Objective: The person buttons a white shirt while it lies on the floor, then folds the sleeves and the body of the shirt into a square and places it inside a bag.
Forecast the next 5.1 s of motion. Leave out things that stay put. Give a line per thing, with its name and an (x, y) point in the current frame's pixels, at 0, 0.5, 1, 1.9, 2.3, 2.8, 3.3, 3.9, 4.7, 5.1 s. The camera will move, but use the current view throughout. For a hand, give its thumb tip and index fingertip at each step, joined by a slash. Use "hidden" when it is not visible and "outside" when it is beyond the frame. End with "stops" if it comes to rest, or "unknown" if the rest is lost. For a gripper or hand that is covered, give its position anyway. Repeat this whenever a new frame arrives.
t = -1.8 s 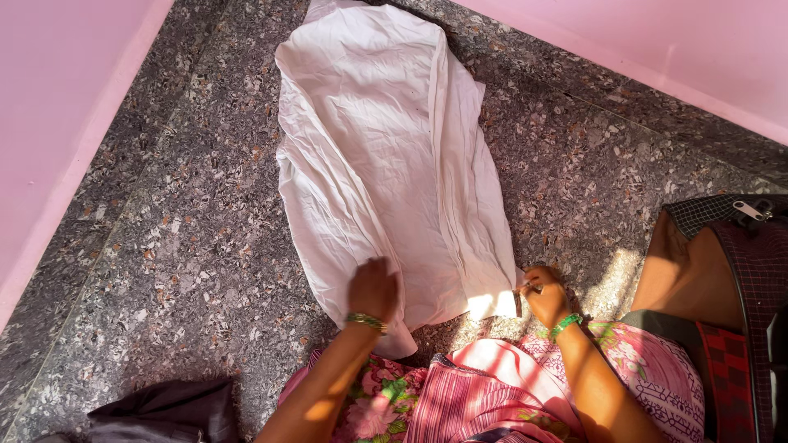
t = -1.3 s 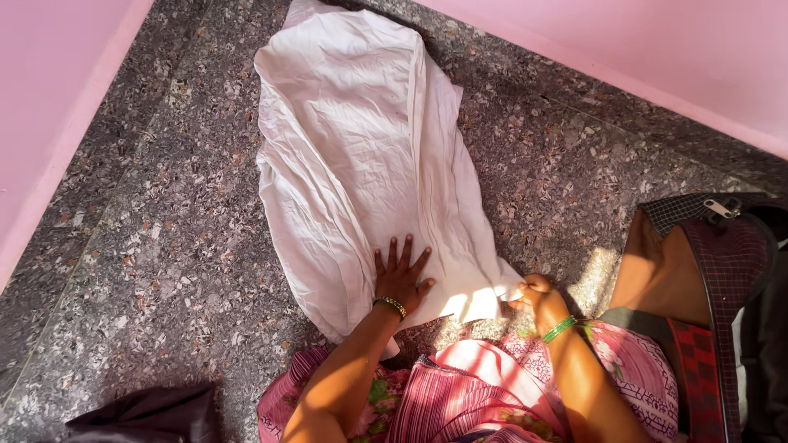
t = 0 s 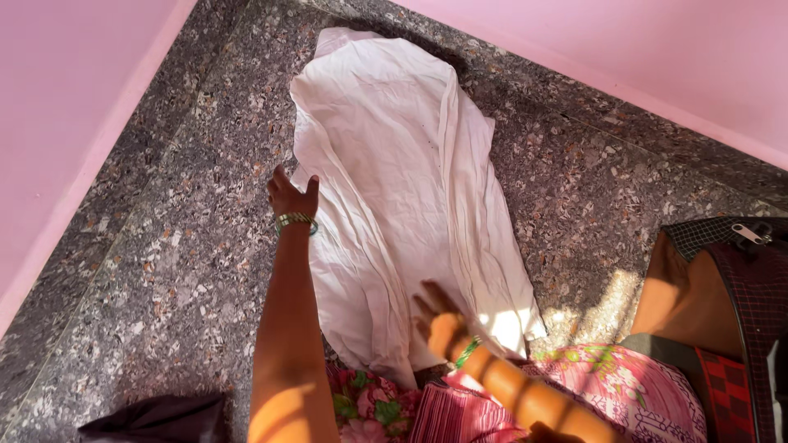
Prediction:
white shirt: (400, 209) (398, 217) (400, 206) (408, 212) (416, 212) (403, 210) (382, 215) (413, 217) (409, 224) (387, 225)
left hand: (319, 181)/(276, 169) (287, 140)/(270, 134) (318, 162)/(306, 128) (341, 174)/(332, 155) (367, 169)/(353, 146) (393, 163)/(378, 167) (439, 162)/(425, 166) (418, 155)/(413, 159) (441, 155)/(439, 131) (302, 170)/(256, 152)
right hand: (420, 320)/(420, 293) (395, 351)/(396, 309) (392, 356)/(381, 329) (401, 347)/(393, 319) (400, 359)/(387, 331) (434, 314)/(437, 293) (461, 302)/(465, 282) (453, 307)/(453, 292) (444, 298)/(451, 267) (443, 311)/(447, 281)

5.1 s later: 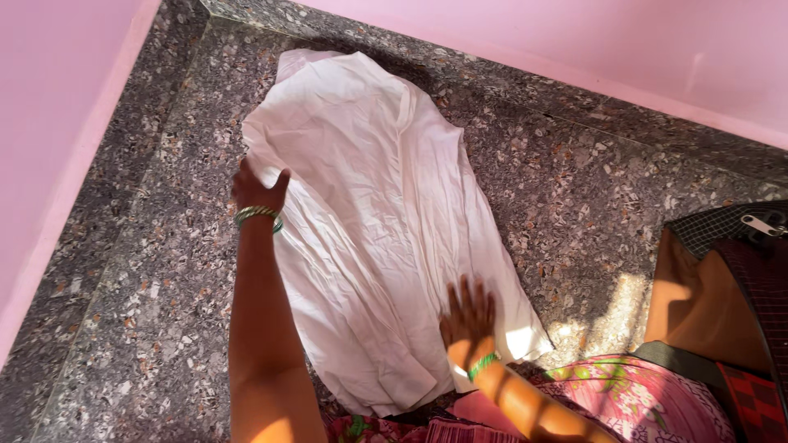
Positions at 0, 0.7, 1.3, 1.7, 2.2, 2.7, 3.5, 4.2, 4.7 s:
white shirt: (379, 231) (376, 229) (386, 230) (398, 232) (395, 231) (376, 223) (385, 233) (378, 232) (377, 233)
left hand: (293, 174)/(247, 155) (280, 189)/(258, 175) (290, 169)/(269, 149) (376, 165)/(354, 136) (360, 167)/(355, 149) (468, 169)/(436, 160) (362, 188)/(360, 190) (360, 189)/(344, 177) (365, 188)/(347, 171)
right hand: (437, 323)/(442, 291) (350, 410)/(327, 398) (406, 404)/(403, 389) (425, 391)/(431, 386) (457, 369)/(464, 358) (475, 326)/(499, 303) (450, 382)/(439, 336) (423, 350)/(425, 327) (397, 376)/(388, 345)

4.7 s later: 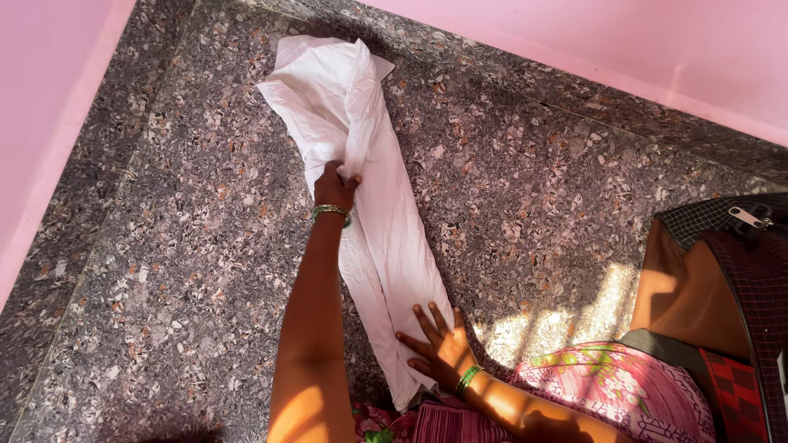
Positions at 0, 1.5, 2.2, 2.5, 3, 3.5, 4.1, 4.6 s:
white shirt: (376, 221) (371, 200) (388, 212) (392, 209) (391, 209) (382, 207) (382, 210) (386, 213)
left hand: (360, 177)/(339, 161) (355, 345)/(396, 313) (416, 330)/(419, 324) (411, 300)/(418, 306) (400, 298)/(416, 309) (397, 317)/(380, 303) (377, 359)/(413, 305) (381, 352)/(415, 305)
right hand: (410, 361)/(398, 332) (469, 311)/(426, 310) (464, 322)/(462, 316) (464, 294)/(460, 279) (436, 302)/(442, 267) (423, 284)/(435, 263) (428, 280)/(417, 256) (479, 303)/(439, 300)

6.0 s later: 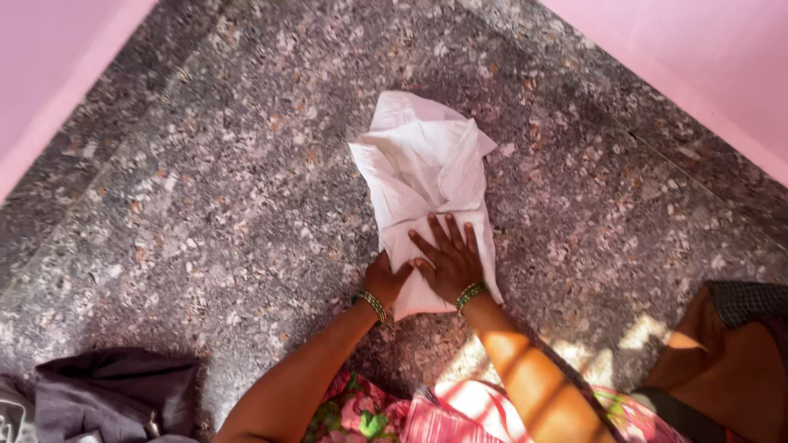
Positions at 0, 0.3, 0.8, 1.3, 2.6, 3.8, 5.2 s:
white shirt: (428, 204) (426, 199) (419, 203) (424, 206) (431, 243) (445, 280) (455, 329)
left hand: (414, 259)/(400, 247) (378, 284)/(405, 251) (374, 287)/(415, 268) (380, 294)/(415, 263) (433, 260)/(423, 223) (447, 309)/(442, 267) (434, 338)/(438, 319)
right hand: (415, 260)/(412, 229) (430, 258)/(422, 227) (499, 275)/(463, 258) (497, 270)/(462, 254) (426, 232)/(418, 204) (441, 273)/(446, 246) (496, 337)/(486, 331)

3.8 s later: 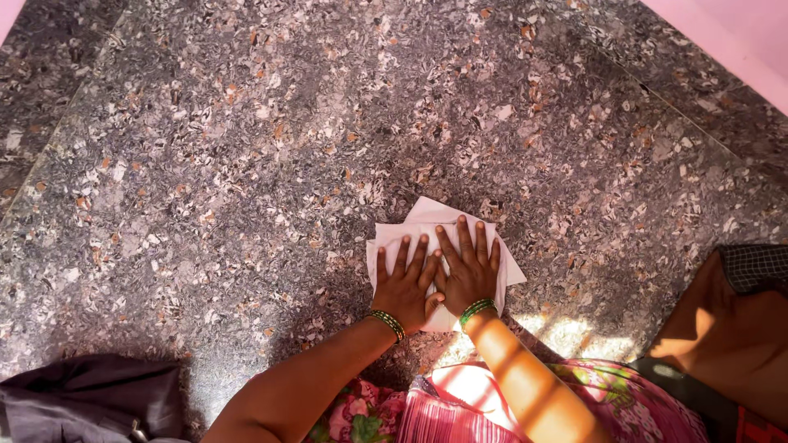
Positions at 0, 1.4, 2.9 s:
white shirt: (440, 265) (452, 315) outside
left hand: (443, 295)/(436, 251) (430, 327)/(435, 306) outside
right hand: (435, 258)/(439, 228) (496, 320)/(485, 314) outside

